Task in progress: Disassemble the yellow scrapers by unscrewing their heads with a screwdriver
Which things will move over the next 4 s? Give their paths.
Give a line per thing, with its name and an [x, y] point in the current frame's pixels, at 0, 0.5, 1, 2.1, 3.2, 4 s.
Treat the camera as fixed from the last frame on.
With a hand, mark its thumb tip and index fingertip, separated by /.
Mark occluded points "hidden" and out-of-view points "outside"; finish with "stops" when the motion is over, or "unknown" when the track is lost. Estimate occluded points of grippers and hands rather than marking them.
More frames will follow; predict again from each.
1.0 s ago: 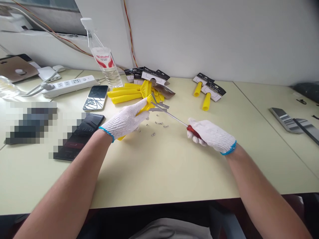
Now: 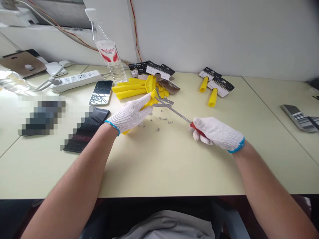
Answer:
right hand: [189, 118]/[193, 132] [192, 114]/[192, 134] [193, 114]/[195, 131] [191, 117]/[192, 133] [288, 110]/[253, 113] [187, 119]/[194, 131]

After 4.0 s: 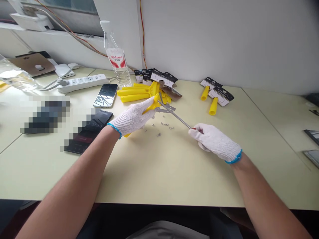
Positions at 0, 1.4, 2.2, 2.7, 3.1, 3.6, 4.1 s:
yellow scraper with metal blade: [149, 108] hidden hidden [148, 107] [146, 110] [150, 113] [150, 116]
red-handled screwdriver: [187, 125] [187, 126] [189, 125] [188, 122] [194, 112] [189, 113] [200, 118]
right hand: [189, 127]/[194, 138] [192, 126]/[192, 138] [189, 130]/[197, 136] [187, 130]/[196, 136] [199, 123]/[202, 125] [181, 113]/[182, 112] [160, 105]/[163, 104]

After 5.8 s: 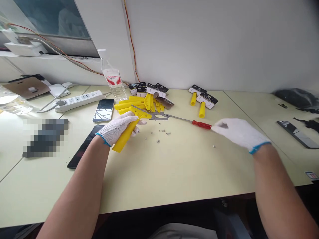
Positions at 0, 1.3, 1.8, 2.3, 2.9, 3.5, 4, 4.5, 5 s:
yellow scraper with metal blade: [130, 127] hidden [133, 122] [128, 114] [132, 118] [135, 117] [135, 113] [137, 116] [138, 116]
red-handled screwdriver: [189, 121] [189, 121] [189, 121] [190, 115] [177, 128] [175, 129] stops
right hand: [212, 119]/[211, 117] [159, 127]/[160, 121] [194, 125]/[197, 126] [191, 120]/[196, 128] [180, 131]/[189, 138] [178, 133]/[186, 141] [179, 132]/[183, 145] [181, 131]/[182, 145] [180, 128]/[183, 143]

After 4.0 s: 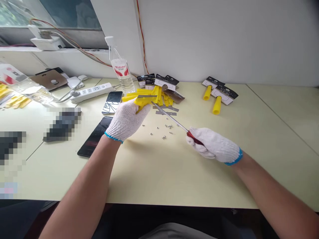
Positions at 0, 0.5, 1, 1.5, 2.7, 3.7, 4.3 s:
yellow scraper with metal blade: [140, 106] [142, 109] [143, 109] stops
left hand: [147, 108]/[136, 117] [150, 109]/[142, 117] [151, 110]/[142, 117] [152, 110]/[143, 117] [152, 110]/[147, 117] stops
right hand: [187, 129]/[191, 144] [189, 128]/[190, 144] [188, 124]/[191, 142] [186, 129]/[193, 138] [187, 129]/[196, 137] [187, 131]/[194, 140] [190, 126]/[194, 140]

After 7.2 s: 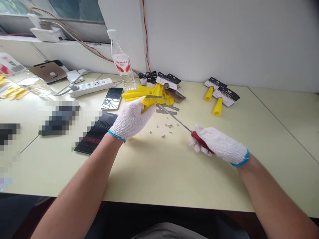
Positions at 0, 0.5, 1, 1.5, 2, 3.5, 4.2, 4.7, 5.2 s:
right hand: [191, 127]/[192, 143] [191, 125]/[194, 141] [189, 129]/[196, 141] [189, 129]/[197, 138] [189, 131]/[195, 142] [187, 129]/[197, 137] [191, 127]/[196, 139] stops

